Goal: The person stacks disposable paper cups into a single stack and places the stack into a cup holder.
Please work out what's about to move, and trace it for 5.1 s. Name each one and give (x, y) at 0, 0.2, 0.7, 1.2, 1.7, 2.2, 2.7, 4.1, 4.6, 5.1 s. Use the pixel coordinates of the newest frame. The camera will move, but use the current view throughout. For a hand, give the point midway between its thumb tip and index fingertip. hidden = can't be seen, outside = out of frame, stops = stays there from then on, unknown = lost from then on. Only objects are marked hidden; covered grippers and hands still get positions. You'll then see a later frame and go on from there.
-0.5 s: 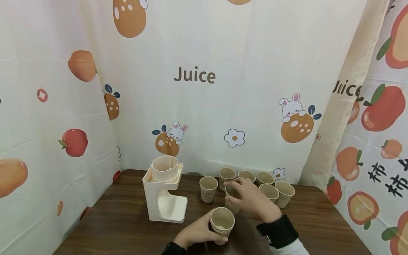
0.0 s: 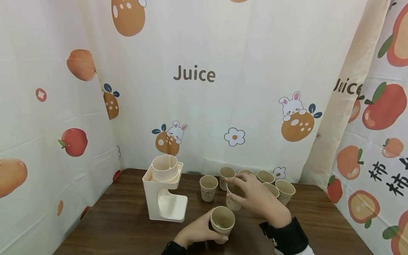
beige paper cup: (234, 196) (233, 196) (229, 205) (224, 211) (223, 213) (220, 217) stops
right hand: (227, 190) (226, 191) (221, 198) (216, 207) (216, 212) (213, 220) (213, 223) (216, 200) (212, 191) (206, 187)

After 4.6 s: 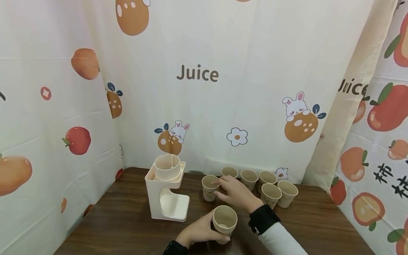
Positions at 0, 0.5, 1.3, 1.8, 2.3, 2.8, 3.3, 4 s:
beige paper cup: (210, 188) (210, 188) (209, 190) (212, 192) (215, 192) (220, 188) (224, 189) (227, 194)
right hand: (214, 191) (209, 187) (203, 188) (206, 190) (208, 190) (214, 184) (218, 185) (221, 192)

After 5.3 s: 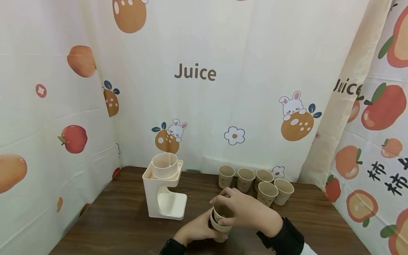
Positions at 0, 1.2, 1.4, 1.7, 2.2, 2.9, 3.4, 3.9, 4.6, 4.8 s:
right hand: (215, 216) (213, 225) (212, 224) (215, 218) (227, 208) (249, 196) (260, 189) (260, 190) (260, 191) (258, 193)

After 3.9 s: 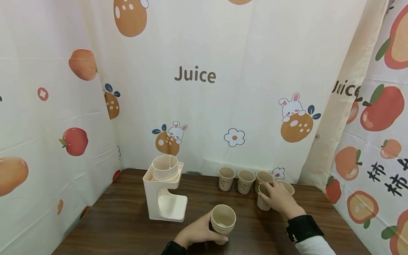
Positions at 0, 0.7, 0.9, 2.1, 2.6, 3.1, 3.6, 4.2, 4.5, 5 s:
beige paper cup: (264, 197) (263, 197) (262, 199) (250, 211) (248, 206) (246, 202) (243, 201) (235, 202) (228, 205) (224, 208)
right hand: (261, 191) (260, 192) (258, 194) (244, 207) (242, 202) (239, 197) (236, 195) (227, 200) (220, 204) (216, 208)

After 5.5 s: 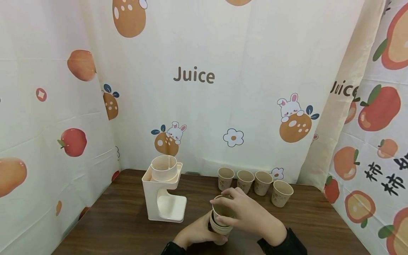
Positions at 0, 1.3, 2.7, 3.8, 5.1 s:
right hand: (214, 213) (213, 222) (259, 201) (278, 187) (276, 187)

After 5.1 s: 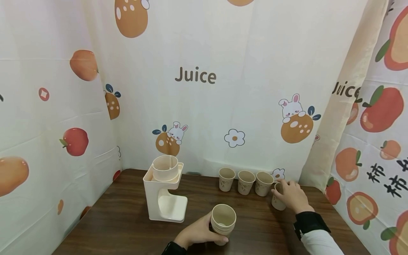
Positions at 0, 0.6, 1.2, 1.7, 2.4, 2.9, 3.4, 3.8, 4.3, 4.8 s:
beige paper cup: (279, 197) (278, 197) (272, 199) (264, 201) (256, 203) (249, 203) (242, 204) (231, 205) (226, 206) (224, 208)
right hand: (277, 188) (275, 189) (268, 191) (260, 193) (250, 194) (243, 194) (234, 197) (223, 199) (217, 200) (215, 203)

